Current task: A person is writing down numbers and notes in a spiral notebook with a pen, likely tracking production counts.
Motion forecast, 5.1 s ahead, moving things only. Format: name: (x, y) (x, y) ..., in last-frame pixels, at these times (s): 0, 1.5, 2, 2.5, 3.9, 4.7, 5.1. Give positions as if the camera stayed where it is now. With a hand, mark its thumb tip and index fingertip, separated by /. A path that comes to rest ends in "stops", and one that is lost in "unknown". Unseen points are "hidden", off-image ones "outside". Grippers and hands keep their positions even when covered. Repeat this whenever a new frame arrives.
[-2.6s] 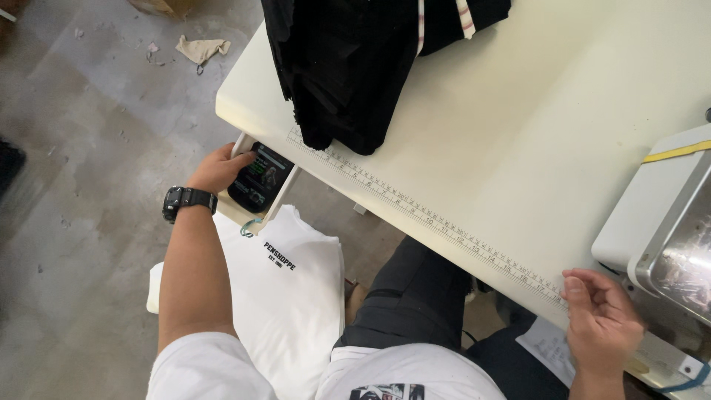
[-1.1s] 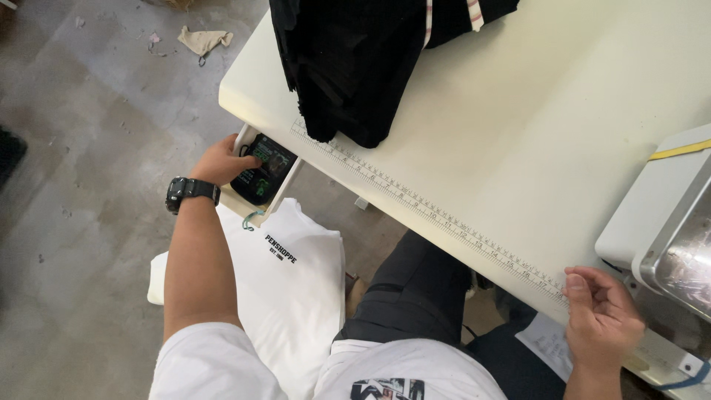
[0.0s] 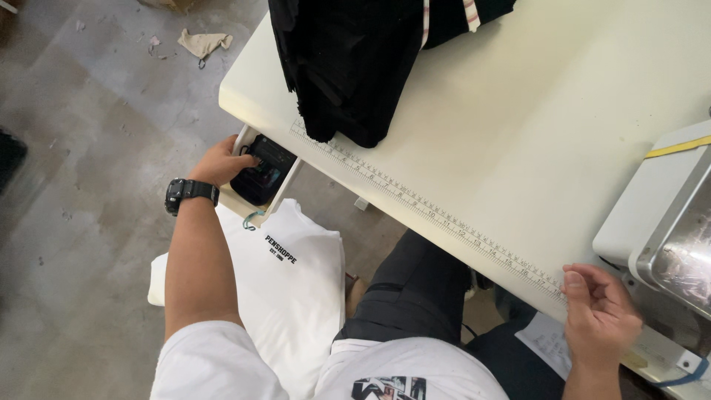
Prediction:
left hand: (256, 166)/(254, 156) (254, 160)/(251, 154) (257, 173)/(253, 156) (257, 156)/(252, 155) (257, 153)/(251, 159) (263, 164)/(252, 155) (245, 191)/(235, 155)

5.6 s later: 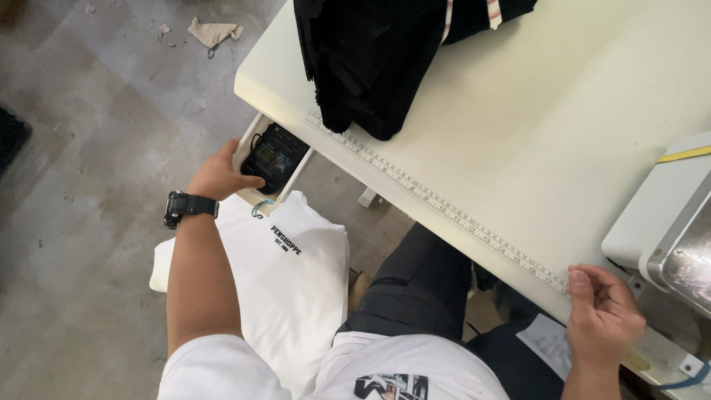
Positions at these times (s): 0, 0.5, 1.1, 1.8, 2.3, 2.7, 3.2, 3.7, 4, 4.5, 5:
left hand: (262, 188)/(243, 149) (274, 152)/(253, 138) (270, 162)/(252, 146) (262, 173)/(250, 154) (266, 164)/(251, 154) (264, 185)/(242, 147) (266, 179)/(246, 141) (269, 162)/(248, 134) (267, 162)/(247, 139) (264, 159)/(250, 137) (275, 144)/(263, 127)

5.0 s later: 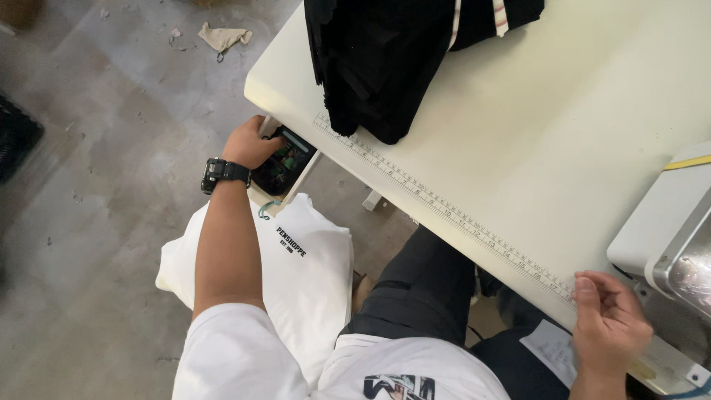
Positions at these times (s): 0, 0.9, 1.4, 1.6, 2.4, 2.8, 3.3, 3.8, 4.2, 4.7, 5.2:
thin teal cord: (268, 209) (268, 209) (268, 209) (268, 209) (268, 209) (267, 210) (254, 189) (283, 172) (308, 157) (306, 159) (290, 181)
left hand: (282, 146)/(270, 129) (278, 146)/(269, 141) (284, 148)/(271, 143) (284, 145)/(270, 145) (264, 154)/(233, 131) (274, 237)/(270, 225) (243, 192)/(245, 197) (284, 171)/(290, 180) (300, 171)/(306, 175) (300, 191)/(298, 186) (322, 193)/(302, 178)
right hand: (585, 283)/(588, 280) (568, 255)/(580, 250) (608, 308)/(596, 302) (605, 316)/(582, 303) (605, 277)/(589, 274) (602, 276)/(592, 273) (602, 268)/(596, 267) (601, 272)/(594, 271) (598, 272)/(593, 270) stops

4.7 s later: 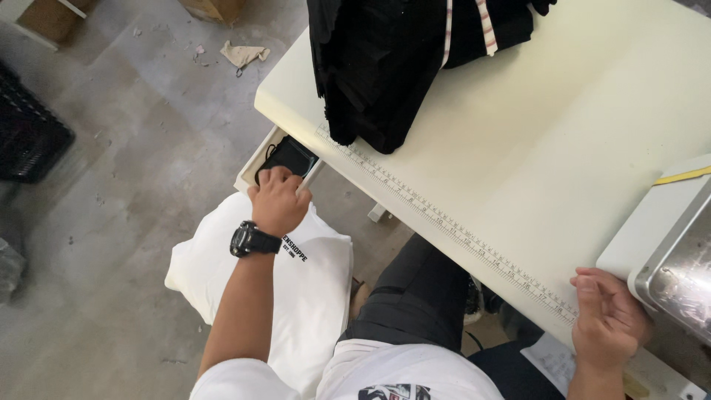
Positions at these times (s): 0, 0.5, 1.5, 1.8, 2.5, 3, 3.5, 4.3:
thin teal cord: (310, 166) (294, 185) (294, 185) (294, 185) (294, 185) (294, 185) hidden hidden
left hand: (304, 195)/(303, 192) (325, 198)/(307, 184) (278, 203)/(271, 194) (291, 196)/(280, 187) (315, 218)/(294, 212) (305, 215)/(294, 230) (337, 204)/(311, 196) (326, 195)/(313, 168)

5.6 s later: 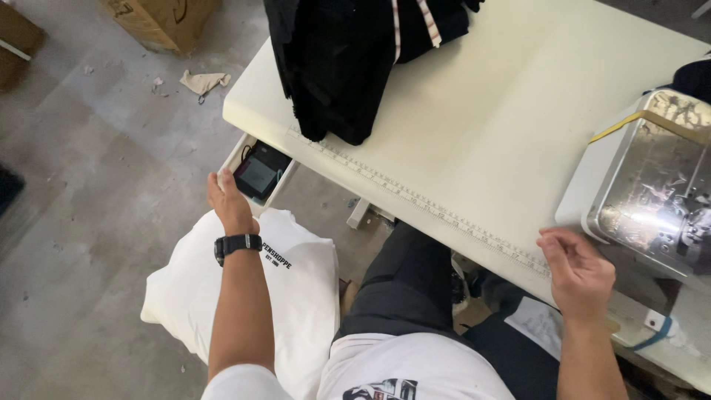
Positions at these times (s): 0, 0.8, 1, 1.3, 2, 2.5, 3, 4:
bundle of black fabric pieces: (353, 47) (353, 47) (378, 39) (383, 50) (394, 89) (436, 136) (448, 148) (453, 137)
pink-striped white fabric tie: (425, 11) (425, 11) (425, 11) outside (402, 52) (481, 108) (495, 107) (471, 96)
left hand: (222, 176)/(214, 179) (313, 39)/(263, 9) outside (397, 89)/(376, 31) (397, 202)/(406, 155) (349, 174)/(383, 141) (499, 163)/(469, 120) (463, 115)/(452, 122)
right hand: (549, 244)/(546, 240) (525, 357)/(523, 351) (498, 330)/(496, 312) (482, 281)/(480, 264) (414, 77)/(428, 65) (532, 135)/(527, 163) (523, 104)/(502, 91) (554, 107)/(549, 68)

